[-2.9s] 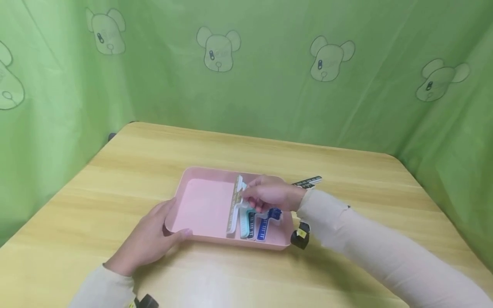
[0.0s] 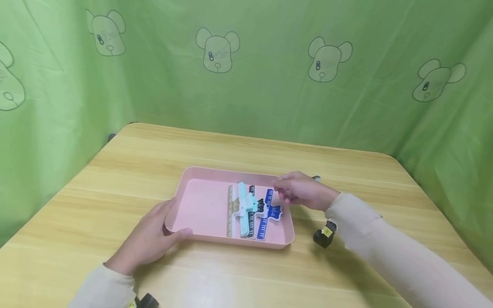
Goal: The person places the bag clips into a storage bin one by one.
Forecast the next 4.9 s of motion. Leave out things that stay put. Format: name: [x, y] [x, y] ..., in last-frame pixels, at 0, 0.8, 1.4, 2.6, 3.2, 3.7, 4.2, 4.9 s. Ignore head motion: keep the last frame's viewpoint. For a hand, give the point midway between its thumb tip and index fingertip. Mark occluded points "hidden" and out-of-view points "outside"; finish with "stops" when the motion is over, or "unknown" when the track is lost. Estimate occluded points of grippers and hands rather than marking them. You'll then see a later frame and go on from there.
black piano-pattern bag clip: [315, 178] [315, 178] [315, 178] [302, 183] stops
right hand: [285, 188] [301, 184] [312, 188] [315, 190] [315, 189] [316, 188] [318, 186] [321, 183]

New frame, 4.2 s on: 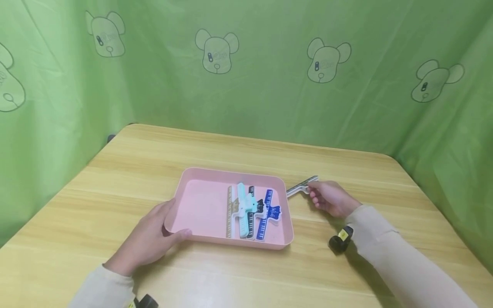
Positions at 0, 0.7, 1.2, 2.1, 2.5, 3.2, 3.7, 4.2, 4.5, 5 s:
black piano-pattern bag clip: [303, 186] [304, 183] [305, 181] [307, 179] [308, 178] [305, 179] [301, 180] [297, 180] [293, 181] [288, 183]
right hand: [317, 187] [321, 184] [322, 182] [325, 180] [325, 179] [323, 180] [319, 181] [314, 181] [311, 181] [307, 184]

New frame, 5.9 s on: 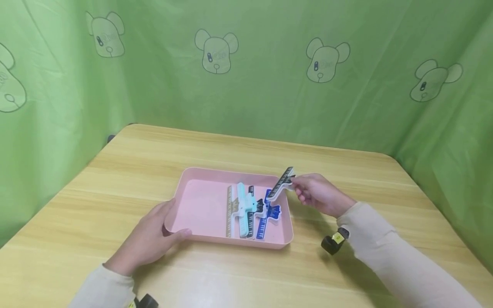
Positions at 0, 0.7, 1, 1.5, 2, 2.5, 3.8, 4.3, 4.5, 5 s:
black piano-pattern bag clip: [282, 183] [277, 184] [276, 184] [272, 185] [270, 184] [268, 184] [261, 182] [259, 180] stops

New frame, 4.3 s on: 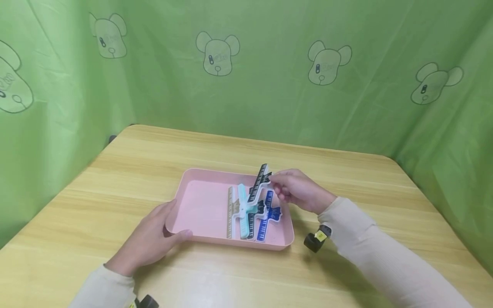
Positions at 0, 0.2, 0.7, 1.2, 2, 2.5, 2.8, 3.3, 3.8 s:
black piano-pattern bag clip: [260, 182] [258, 182] [256, 182] [254, 183] [248, 183] [243, 184] [240, 185] [236, 187] hidden
right hand: [280, 183] [279, 182] [277, 182] [275, 182] [269, 182] [263, 182] [261, 182] [255, 184] unknown

